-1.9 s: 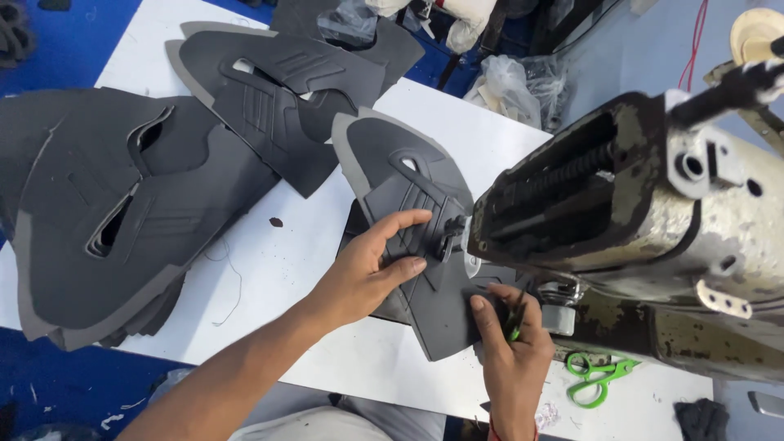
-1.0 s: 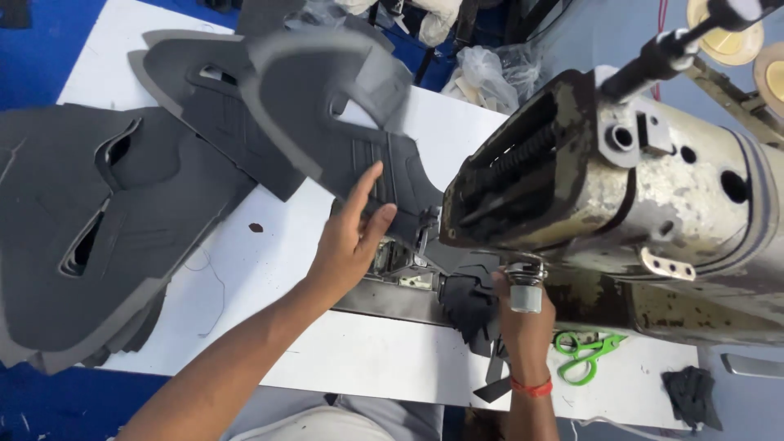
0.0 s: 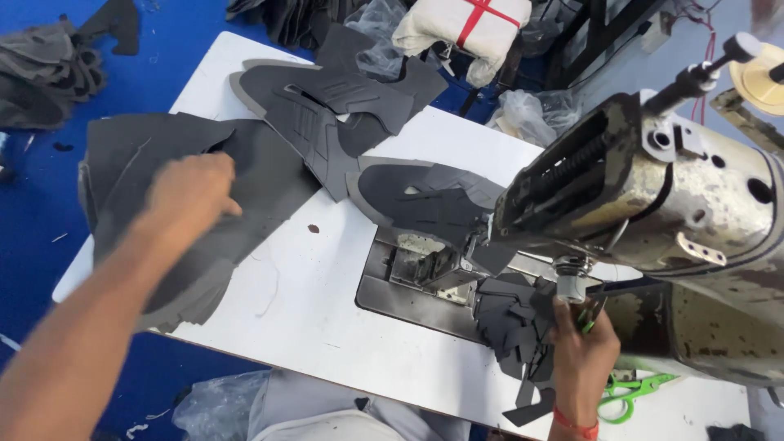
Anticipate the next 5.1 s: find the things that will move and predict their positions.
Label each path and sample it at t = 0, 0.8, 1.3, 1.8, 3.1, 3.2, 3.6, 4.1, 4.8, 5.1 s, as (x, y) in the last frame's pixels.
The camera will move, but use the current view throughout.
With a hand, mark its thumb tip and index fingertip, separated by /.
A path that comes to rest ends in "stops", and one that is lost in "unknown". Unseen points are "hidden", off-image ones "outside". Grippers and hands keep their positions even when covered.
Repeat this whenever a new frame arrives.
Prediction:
dark grey shoe upper: (190, 220) (420, 337) (412, 338) (413, 339) (434, 288) (436, 278) (440, 250) (451, 235) (449, 231) (460, 218)
green thread snips: (589, 318) (528, 385) (482, 371) (483, 375) (500, 314) (502, 307) (508, 285) (513, 268) (535, 282) (541, 266)
small black fabric patch: hidden (480, 351) (441, 341) (447, 357) (462, 330) (464, 323) (467, 301) (472, 286) (476, 277) hidden
left hand: (237, 210)/(214, 175) (416, 328)/(420, 308) (412, 335)/(423, 330) (415, 355)/(409, 333) (436, 334)/(432, 324) (437, 329)/(419, 328) (442, 304)/(423, 307) (448, 268)/(442, 266) (451, 264)/(442, 236) (458, 245)/(451, 230)
right hand: (561, 302)/(562, 302) (485, 372)/(507, 355) (442, 358)/(462, 344) (449, 361)/(455, 349) (457, 308)/(501, 306) (458, 300)/(505, 294) (462, 276)/(507, 273) (468, 258)/(498, 263) (521, 297)/(496, 262) (528, 268)/(503, 236)

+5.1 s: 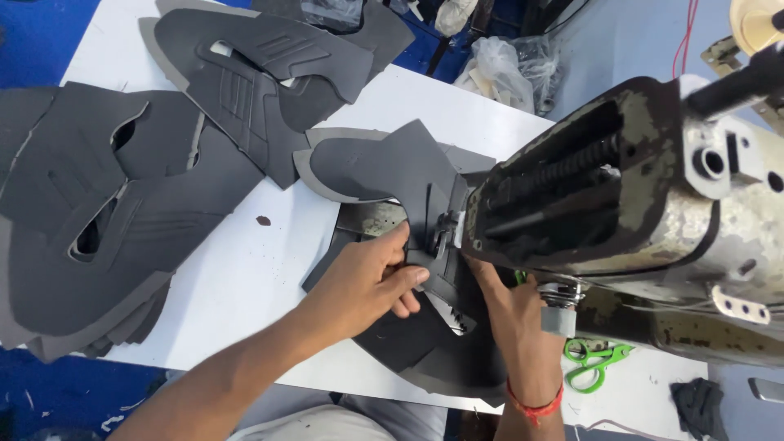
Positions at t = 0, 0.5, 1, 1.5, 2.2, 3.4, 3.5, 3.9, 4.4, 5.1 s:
dark grey shoe upper: (349, 165) (349, 165) (349, 165) (349, 165) (349, 165) (201, 97) (188, 98) (296, 87) (285, 82) (285, 82)
dark grey shoe upper: (423, 257) (439, 246) (445, 244) (417, 233) (423, 238) (423, 238) (423, 238) (423, 238) (406, 239) (391, 241)
green thread snips: (519, 277) hidden hidden hidden hidden (417, 302) (408, 287) (425, 323) (443, 360) (468, 331)
left hand: (425, 269)/(418, 244) (422, 228)/(411, 226) (428, 193)/(420, 182) (384, 230)/(342, 189) (277, 162)/(338, 165) (405, 226)/(318, 253) (414, 240)/(333, 258) (426, 296)/(344, 264) (391, 249)/(394, 243) (410, 361)/(372, 385)
right hand: (505, 277)/(478, 242) (494, 228)/(507, 213) (499, 249)/(513, 221) (521, 281)/(531, 269) (474, 351)/(459, 347) (378, 283)/(417, 272) (379, 271)/(412, 256) (368, 277)/(385, 262) (411, 349)/(427, 329) (443, 312)/(462, 308)

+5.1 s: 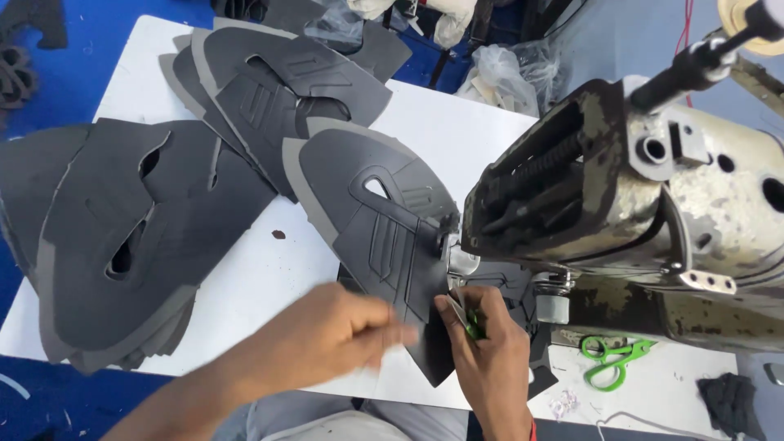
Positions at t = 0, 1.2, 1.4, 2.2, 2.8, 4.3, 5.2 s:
dark grey shoe upper: (386, 233) (394, 264) (387, 250) (404, 225) (416, 204) (403, 187) (403, 187)
dark grey shoe upper: (135, 239) (135, 239) (135, 239) (135, 239) (135, 239) (144, 241) (391, 365)
green thread snips: (467, 318) (486, 278) (490, 271) (506, 313) (521, 278) hidden (596, 381)
left hand: (409, 345)/(375, 370) (426, 263)/(423, 229) (422, 241)/(438, 228) (415, 277)/(423, 239) (423, 229)/(435, 194) (210, 242)/(186, 201) (371, 365)/(353, 366)
right hand: (442, 301)/(460, 298) (477, 269)/(474, 252) (453, 277)/(476, 243) (470, 295)/(487, 295) (486, 256)/(497, 241) (502, 282)/(509, 272) (552, 366)/(560, 364)

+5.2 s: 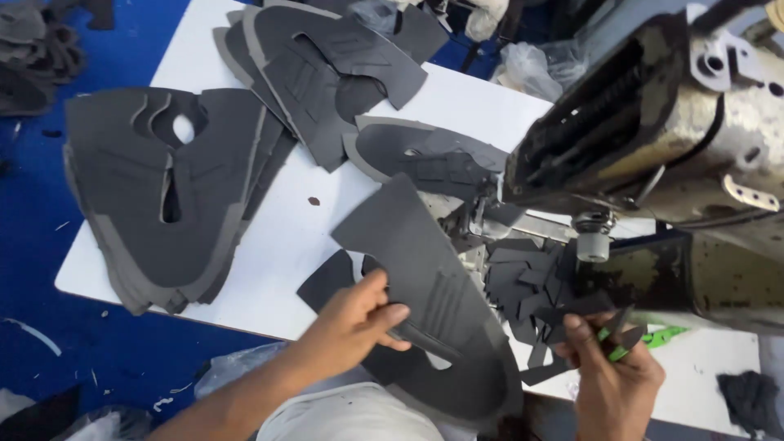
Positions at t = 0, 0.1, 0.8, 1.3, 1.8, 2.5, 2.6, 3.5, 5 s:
dark grey shoe upper: (423, 306) (424, 310) (428, 309) (442, 307) (450, 295) (446, 249) (446, 241) (463, 208) (478, 176)
green thread snips: (619, 334) (600, 348) (491, 333) (527, 333) (521, 308) (515, 265) (517, 258) (537, 244) hidden
small black fabric patch: (573, 316) (551, 323) (447, 311) (471, 328) (479, 319) (478, 282) (478, 275) (492, 243) hidden
left hand: (402, 308)/(385, 309) (422, 311)/(408, 309) (431, 305)/(415, 327) (434, 326)/(401, 326) (441, 323)/(414, 320) (447, 290)/(435, 287) (449, 282)/(436, 282) (462, 232)/(447, 234) (470, 169)/(458, 168)
right hand: (575, 321)/(582, 321) (554, 330)/(555, 332) (454, 330)/(460, 318) (500, 316)/(506, 303) (492, 296)/(503, 284) (469, 258)/(515, 259) (470, 249)/(516, 249) (517, 256)/(498, 228) (535, 189)/(551, 162)

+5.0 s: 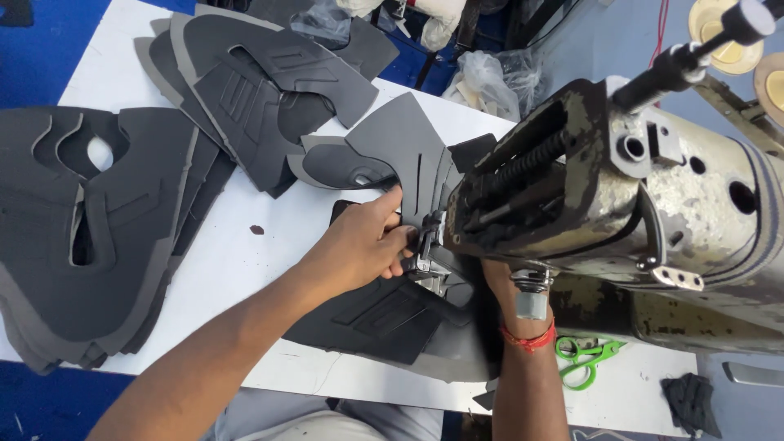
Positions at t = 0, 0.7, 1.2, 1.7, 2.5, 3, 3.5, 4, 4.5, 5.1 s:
dark grey shoe upper: (337, 165) (337, 165) (337, 165) (330, 158) (86, 166) (283, 110) (264, 114) stops
dark grey shoe upper: (416, 245) (399, 233) (394, 235) (403, 241) (403, 241) (403, 241) (387, 266) (386, 245) (383, 286) (386, 301)
green thread snips: hidden hidden (491, 369) (489, 373) (374, 275) (420, 364) (458, 365) (436, 327) (496, 290) (491, 284)
left hand: (411, 230)/(399, 227) (367, 240)/(332, 200) (348, 242)/(329, 241) (338, 190)/(381, 165) (346, 218)/(265, 262) (395, 178)/(351, 129) (378, 283)/(379, 276) (366, 278)/(308, 312) (423, 277)/(425, 260) (418, 276)/(420, 257)
right hand: (486, 230)/(501, 204) (538, 279)/(538, 262) (455, 350)/(459, 354) (474, 352)/(454, 355) (345, 262)/(377, 260) (384, 348)/(399, 339) (433, 342)/(457, 330) (413, 316)/(433, 317) (465, 291)/(479, 262) (461, 290)/(464, 263)

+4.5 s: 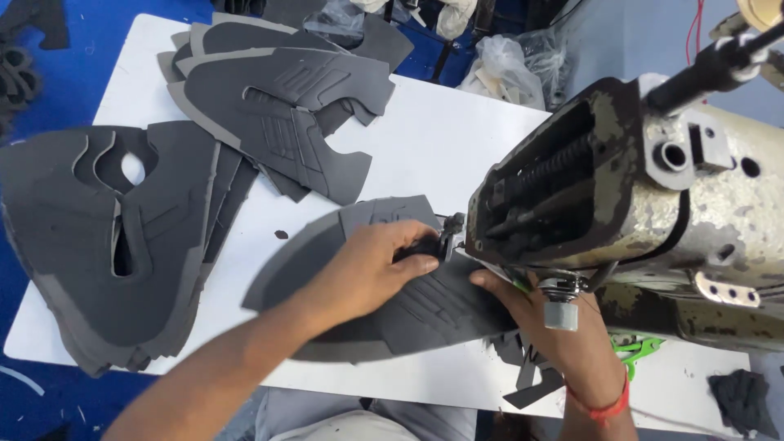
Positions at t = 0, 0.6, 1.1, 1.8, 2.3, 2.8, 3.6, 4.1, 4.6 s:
dark grey shoe upper: (392, 279) (396, 295) (384, 263) (406, 235) (403, 218) (413, 195) (398, 189) stops
dark grey shoe upper: (122, 245) (122, 245) (122, 245) (122, 245) (122, 245) (122, 245) (122, 245) (113, 261) (104, 255)
green thread snips: (514, 279) (508, 274) (503, 269) (489, 298) (521, 303) (537, 270) (487, 273) (506, 277) (572, 323)
left hand: (437, 269)/(439, 250) (431, 267)/(434, 247) (426, 225)/(426, 187) (400, 286)/(381, 218) (416, 260)/(422, 209) (424, 216)/(425, 169) (362, 231)/(351, 191) (181, 253)/(150, 208) (172, 248)/(111, 166)
right hand: (482, 281)/(495, 250) (477, 281)/(479, 253) (462, 286)/(475, 255) (454, 284)/(481, 298) (476, 290)/(494, 290) (507, 269)/(498, 239) (495, 280)/(488, 266) (497, 288)/(506, 274) (540, 312)/(547, 305)

